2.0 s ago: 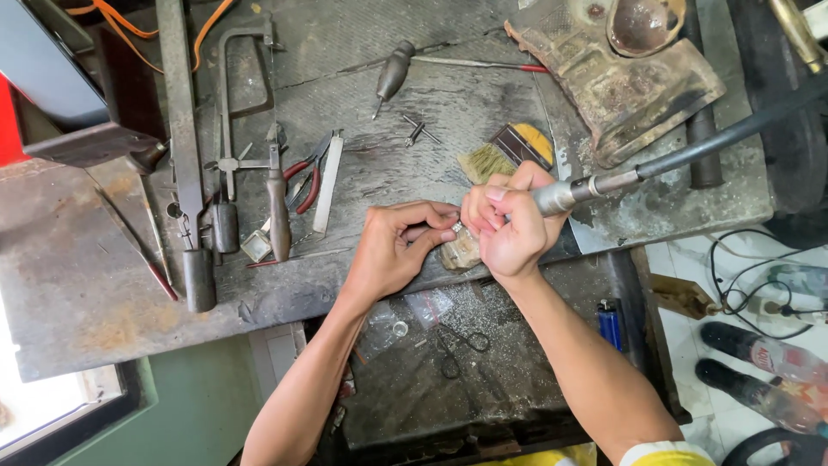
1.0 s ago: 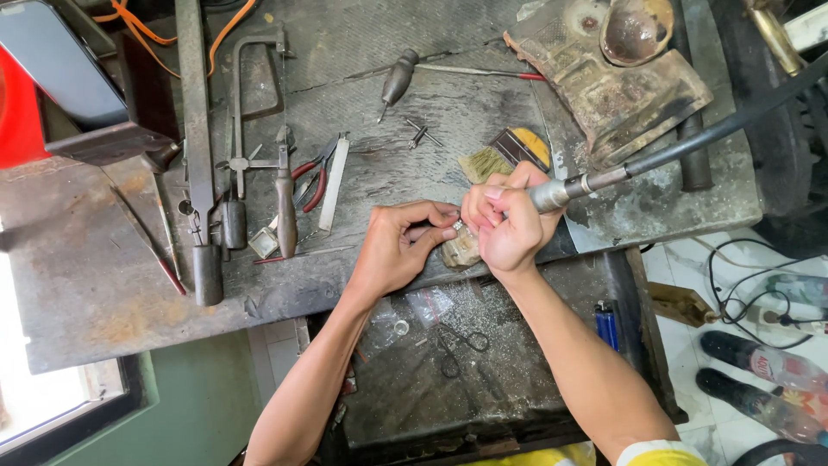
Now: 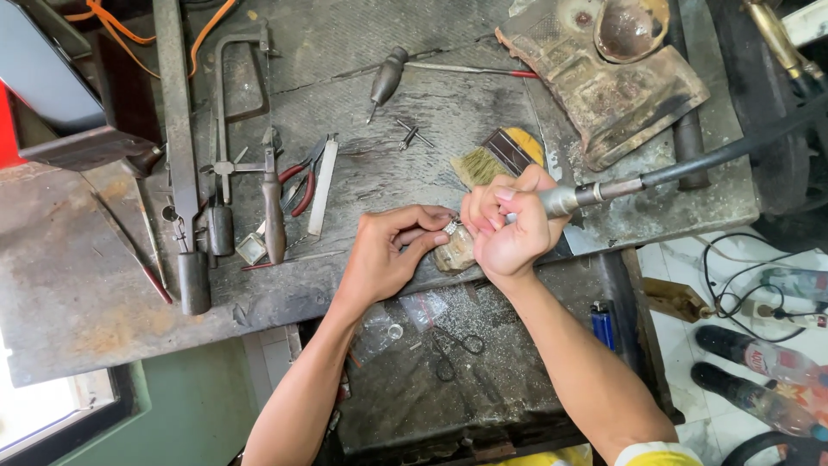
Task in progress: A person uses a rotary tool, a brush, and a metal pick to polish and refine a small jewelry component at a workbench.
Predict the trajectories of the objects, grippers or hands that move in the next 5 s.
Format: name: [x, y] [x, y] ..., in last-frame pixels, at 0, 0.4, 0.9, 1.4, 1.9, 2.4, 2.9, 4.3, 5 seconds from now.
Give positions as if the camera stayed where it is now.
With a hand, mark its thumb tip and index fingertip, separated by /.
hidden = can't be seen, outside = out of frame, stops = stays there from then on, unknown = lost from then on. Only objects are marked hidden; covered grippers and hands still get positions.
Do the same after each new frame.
flex-shaft rotary tool handpiece: [560, 201] [560, 203] [550, 200] [537, 196] [560, 199] [546, 200] [539, 204] [547, 205] [553, 207]
right hand: [500, 191]/[513, 211] [501, 192]/[512, 214] [487, 194]/[503, 214] [475, 196]/[494, 215] [502, 192]/[515, 212] [484, 195]/[502, 216] [477, 200]/[497, 219] [483, 201]/[500, 219] [493, 197]/[506, 217]

